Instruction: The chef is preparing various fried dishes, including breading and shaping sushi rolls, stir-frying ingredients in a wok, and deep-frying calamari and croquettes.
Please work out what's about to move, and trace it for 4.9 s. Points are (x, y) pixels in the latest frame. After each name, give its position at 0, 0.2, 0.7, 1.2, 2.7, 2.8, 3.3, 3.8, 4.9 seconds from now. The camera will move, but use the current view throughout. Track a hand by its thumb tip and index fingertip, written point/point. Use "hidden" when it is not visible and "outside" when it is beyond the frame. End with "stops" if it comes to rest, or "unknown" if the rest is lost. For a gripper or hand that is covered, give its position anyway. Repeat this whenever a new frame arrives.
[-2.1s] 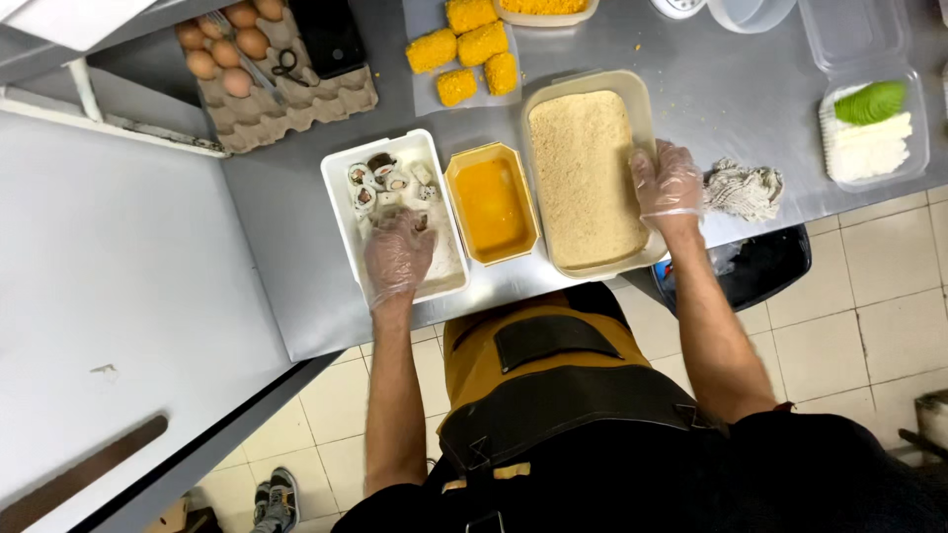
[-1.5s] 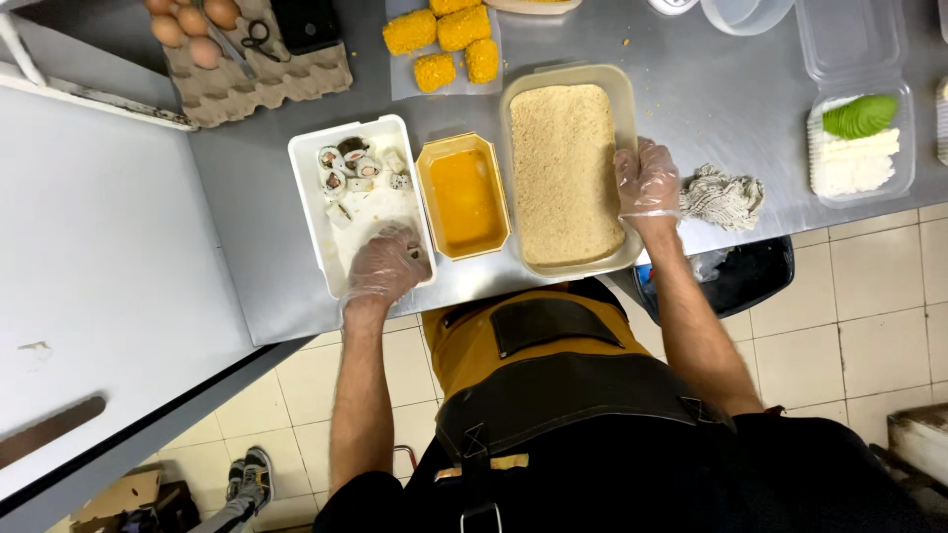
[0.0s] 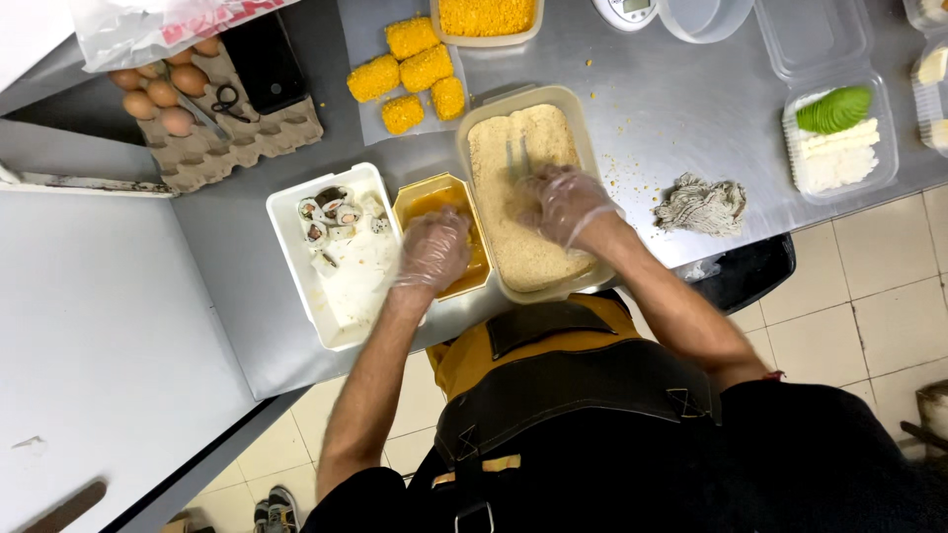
sushi roll piece: hidden (464, 234) (455, 239) (457, 240) (521, 218) stops
sushi roll piece: (379, 224) (379, 224) (379, 224) (379, 224) (379, 224) (380, 231) (385, 273) (395, 288) (396, 280)
left hand: (462, 242)/(463, 234) (455, 248)/(456, 232) (447, 245)/(460, 234) (443, 243)/(456, 230) (503, 228)/(511, 206) (443, 217)/(448, 207) (395, 280)/(388, 275) (402, 303)/(403, 287) (408, 294)/(394, 271)
right hand: (519, 222)/(516, 204) (522, 255)/(526, 196) (533, 227)/(539, 187) (494, 181)/(491, 149) (537, 226)/(537, 183) (531, 249)/(533, 181) (503, 243)/(493, 202) (512, 245)/(510, 204) (517, 243)/(509, 211)

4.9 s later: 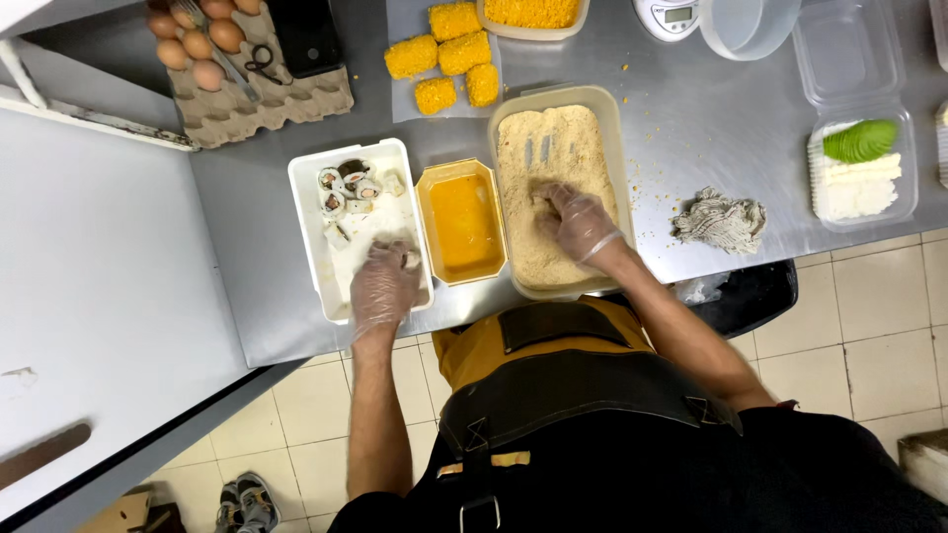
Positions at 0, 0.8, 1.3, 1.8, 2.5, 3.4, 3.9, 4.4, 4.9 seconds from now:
sushi roll piece: (544, 212) (542, 214) (542, 212) (549, 216) (570, 219) (551, 219) (548, 212) (553, 130) (553, 130)
sushi roll piece: (409, 259) (401, 247) (408, 234) (478, 218) hidden (482, 209) (503, 212) (526, 215) (551, 218)
left hand: (420, 274)/(408, 250) (400, 254)/(402, 240) (418, 233)/(415, 210) (468, 232)/(472, 226) (485, 236)/(479, 223) (470, 220)/(485, 213) (460, 221)/(468, 221) (460, 225)/(473, 221) (530, 218)/(555, 204)
right hand: (539, 232)/(534, 199) (526, 234)/(528, 198) (536, 227)/(529, 193) (540, 231)/(542, 205) (577, 161)/(564, 216) (532, 247)/(543, 190) (536, 224)/(529, 188) (538, 251)/(537, 179) (589, 201)/(591, 198)

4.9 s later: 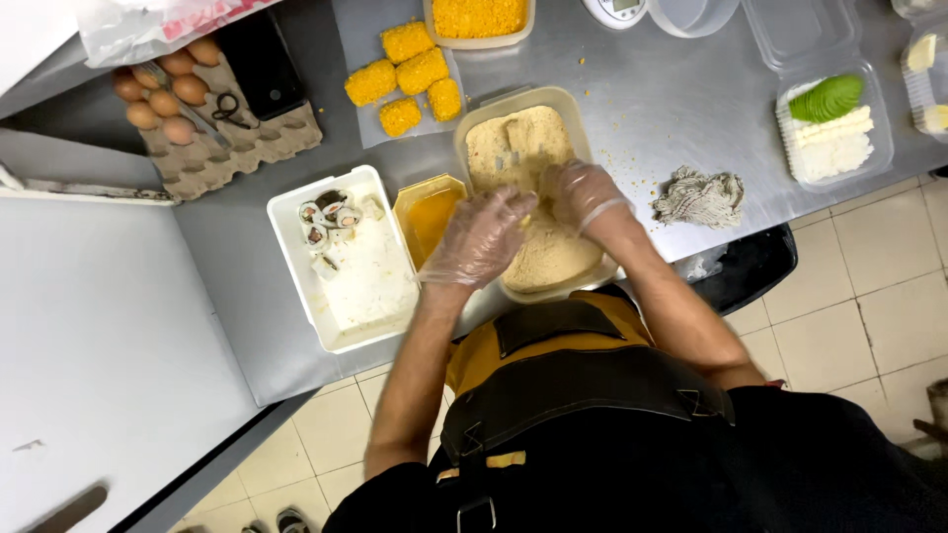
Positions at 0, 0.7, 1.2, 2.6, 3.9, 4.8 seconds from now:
sushi roll piece: (526, 219) (504, 232) (511, 222) (511, 223) (544, 218) (523, 224)
sushi roll piece: (370, 207) (379, 252) (378, 274) (379, 258) (462, 230) (454, 223)
left hand: (506, 222)/(528, 204) (375, 245)/(380, 251) (396, 294)/(391, 269) (384, 277)/(378, 261) (456, 239)/(459, 227) (454, 235)/(463, 221)
right hand: (562, 196)/(564, 192) (502, 239)/(482, 210) (506, 246)/(500, 209) (503, 215)/(496, 204) (530, 190)/(523, 196) (513, 243)/(513, 219)

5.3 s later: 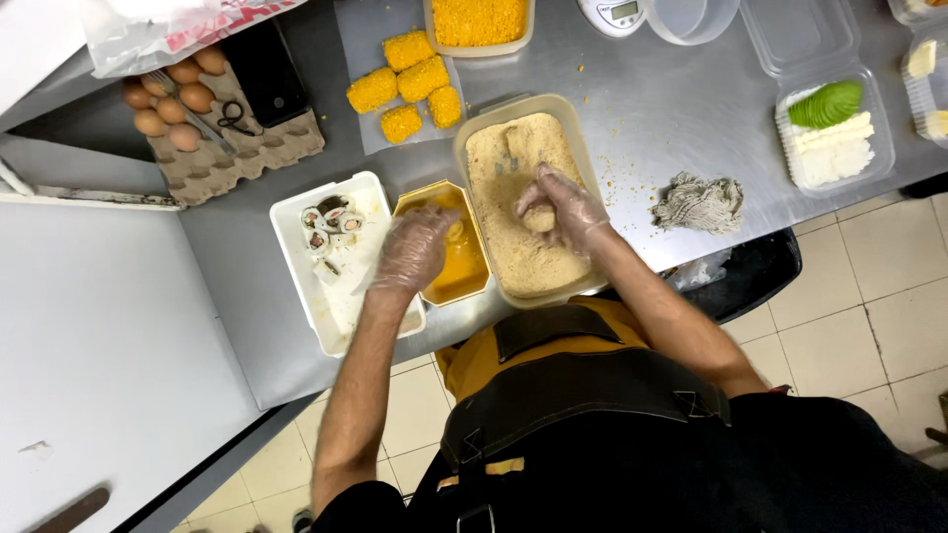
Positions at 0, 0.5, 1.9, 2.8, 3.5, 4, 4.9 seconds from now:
sushi roll piece: (539, 218) (505, 190) (495, 164) stops
sushi roll piece: (455, 231) (452, 229) (447, 226) (531, 231) stops
sushi roll piece: (344, 240) (344, 240) (344, 240) (345, 246) (385, 296) hidden hidden
left hand: (443, 237)/(457, 224) (442, 238)/(457, 216) (450, 236)/(455, 215) (346, 255)/(330, 236) (386, 305)/(389, 300) (367, 309)/(365, 317) (446, 232)/(453, 218)
right hand: (535, 167)/(514, 204) (509, 211)/(515, 165) (530, 251)/(515, 218) (513, 252)/(505, 221) (510, 282)/(516, 217) (505, 272)/(515, 213) (507, 249)/(506, 219)

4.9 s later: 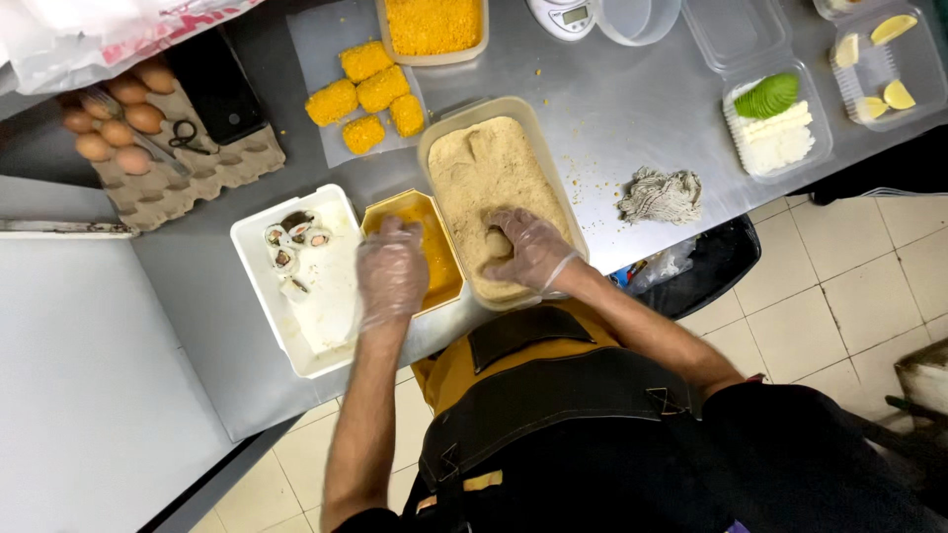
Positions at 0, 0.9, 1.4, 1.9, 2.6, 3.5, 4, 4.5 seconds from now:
sushi roll piece: (498, 243) (498, 236) (508, 229) (496, 222) (504, 162) stops
sushi roll piece: hidden hidden hidden hidden (424, 245) (450, 232) (472, 241) (495, 249)
sushi roll piece: (317, 238) (317, 238) (317, 238) (317, 238) (317, 238) (317, 238) (312, 243) (353, 316)
left hand: (415, 244)/(421, 229) (415, 255)/(428, 232) (433, 262)/(430, 236) (420, 255)/(423, 238) (413, 249)/(420, 244) (447, 237)/(452, 218) (316, 263)/(324, 242) (364, 327)/(366, 308)
right hand: (476, 257)/(473, 228) (493, 267)/(483, 232) (482, 233)/(476, 211) (489, 173)/(486, 219) (479, 273)/(456, 231) (501, 250)/(511, 227) (488, 291)/(481, 227) (482, 268)/(470, 235)

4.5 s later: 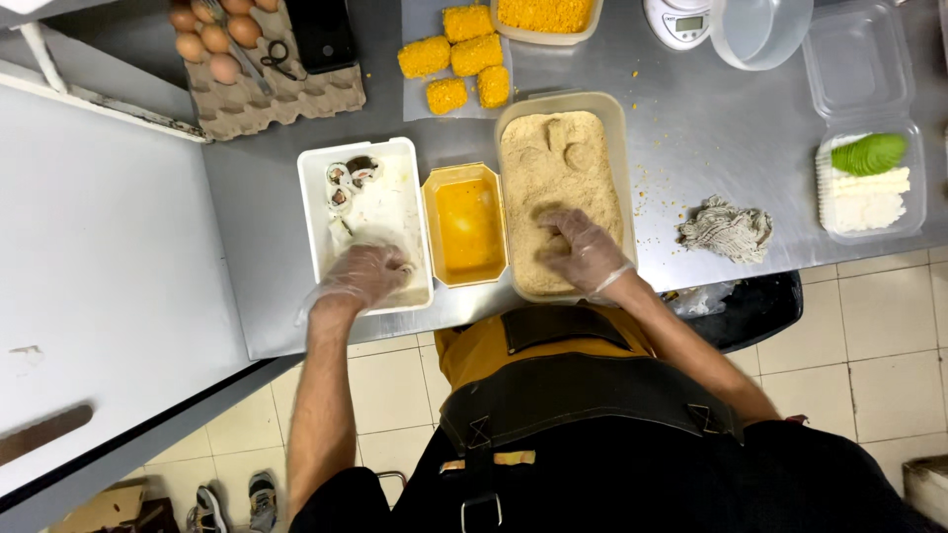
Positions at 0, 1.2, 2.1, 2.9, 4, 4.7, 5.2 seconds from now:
dark seaweed sushi roll piece: (360, 164) (372, 258) (370, 275) (388, 293) (381, 260) (382, 240) hidden
left hand: (405, 284)/(410, 267) (391, 269)/(384, 263) (352, 276)/(353, 265) (386, 290)/(386, 283) (389, 260)/(390, 234) (380, 241)/(386, 245) (434, 206)/(441, 193)
right hand: (536, 255)/(530, 221) (544, 247)/(534, 223) (548, 264)/(543, 237) (549, 268)/(553, 238) (528, 272)/(542, 222) (546, 252)/(537, 229) (539, 256)/(534, 221)

